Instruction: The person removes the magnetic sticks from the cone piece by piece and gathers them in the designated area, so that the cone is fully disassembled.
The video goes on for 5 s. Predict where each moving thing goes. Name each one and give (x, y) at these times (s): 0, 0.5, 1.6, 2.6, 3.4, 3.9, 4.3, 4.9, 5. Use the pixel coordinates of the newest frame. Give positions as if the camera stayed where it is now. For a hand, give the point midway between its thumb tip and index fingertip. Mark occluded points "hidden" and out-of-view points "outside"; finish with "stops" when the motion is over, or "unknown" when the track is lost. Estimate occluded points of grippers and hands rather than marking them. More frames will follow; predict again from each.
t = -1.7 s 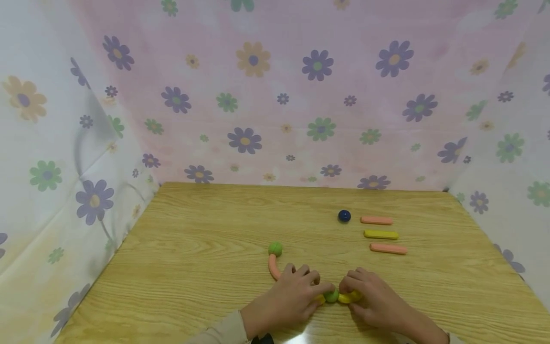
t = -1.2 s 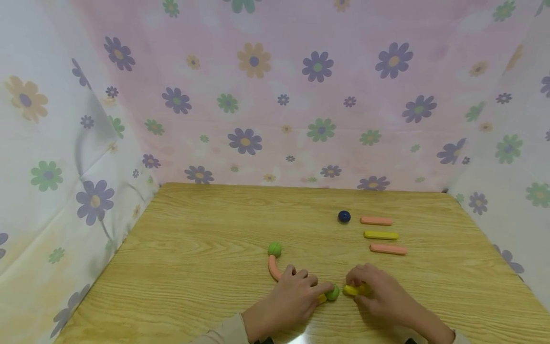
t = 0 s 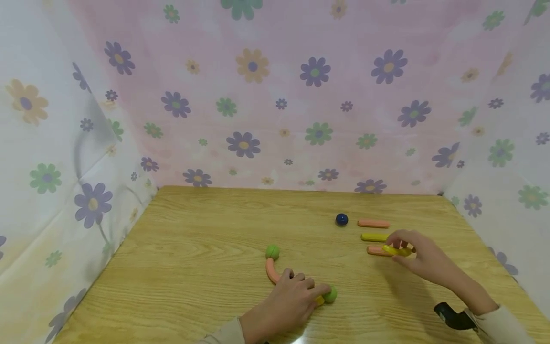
curved yellow magnetic stick: (396, 251) (407, 235) (409, 225) stops
curved yellow magnetic stick: (319, 301) (319, 301) (318, 301) (309, 301) (310, 300) (310, 299) (310, 299) stops
left hand: (331, 300) (331, 300) (330, 301) (306, 298) (305, 300) (306, 298) (305, 298) (304, 300) (305, 302)
right hand: (394, 253) (405, 236) (411, 225) (384, 236) (343, 291) (329, 294) (329, 295) (323, 294) (323, 294)

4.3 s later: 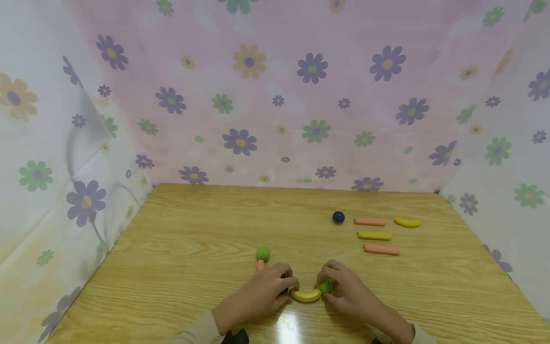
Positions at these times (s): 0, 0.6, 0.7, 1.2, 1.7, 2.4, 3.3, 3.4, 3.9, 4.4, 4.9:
green magnetic ball: (325, 286) (319, 285) (319, 286) (336, 274) (351, 260) (345, 236) (315, 216) stops
curved pink magnetic stick: (260, 266) (260, 266) (260, 266) (260, 266) (260, 266) (260, 266) (260, 266) (260, 266) (260, 266) (260, 266) (264, 279)
left hand: (301, 296) (300, 299) (301, 301) (301, 301) (301, 301) (301, 301) (301, 301) (301, 301) (301, 301) (296, 294) (285, 283)
right hand: (325, 293) (320, 293) (319, 292) (336, 278) (351, 263) (345, 239) (320, 216) (318, 216) (317, 214) (319, 213) (323, 228)

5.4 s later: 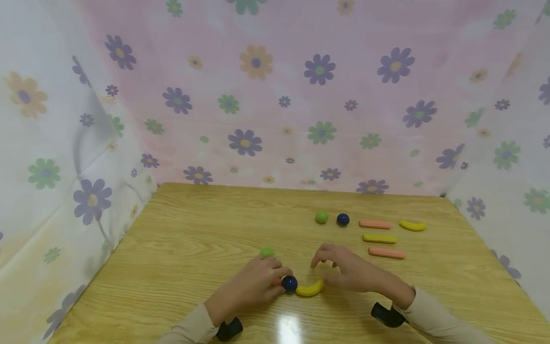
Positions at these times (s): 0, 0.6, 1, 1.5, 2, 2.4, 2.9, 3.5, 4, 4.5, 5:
curved yellow magnetic stick: (310, 290) (315, 290) (319, 290) (338, 283) (365, 271) (391, 258) (409, 248) (419, 243) (419, 242) (418, 239) (422, 242)
curved pink magnetic stick: (277, 282) (280, 287) (282, 290) (284, 291) (284, 290) (284, 290) (284, 290) (284, 290) (284, 290) (280, 289) (274, 288)
left hand: (295, 286) (301, 288) (303, 289) (303, 289) (303, 289) (303, 289) (303, 289) (303, 289) (303, 290) (299, 287) (278, 285)
right hand: (322, 275) (318, 296) (322, 294) (339, 286) (365, 274) (391, 259) (410, 248) (419, 244) (422, 243) (413, 240) (369, 254)

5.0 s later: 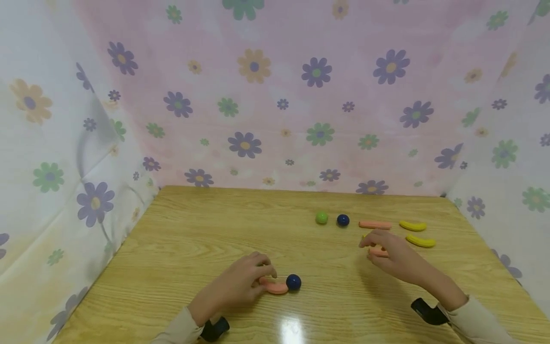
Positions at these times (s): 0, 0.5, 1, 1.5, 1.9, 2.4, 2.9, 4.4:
dark blue magnetic ball: (293, 282) (293, 282) (294, 281) (296, 283) (298, 282) (301, 280) (301, 277) (348, 234)
right hand: (368, 254) (324, 279) (296, 283) (297, 286) (299, 286) (302, 285) (303, 282) (350, 237)

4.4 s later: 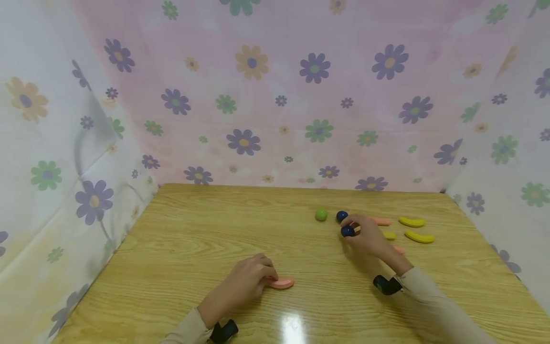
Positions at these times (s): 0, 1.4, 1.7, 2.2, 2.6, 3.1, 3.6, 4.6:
curved pink magnetic stick: (281, 284) (281, 282) (282, 281) (281, 280) (286, 281) (293, 280) (314, 270) (380, 258)
green magnetic ball: hidden hidden hidden (262, 276) (267, 278) (274, 275) (274, 266) (305, 239)
left hand: (281, 283) (282, 283) (283, 284) (275, 281) (277, 284) (285, 281) (285, 271) (316, 243)
right hand: (349, 234) (351, 233) (345, 239) (311, 267) (294, 286) (296, 284) (316, 274) (382, 260)

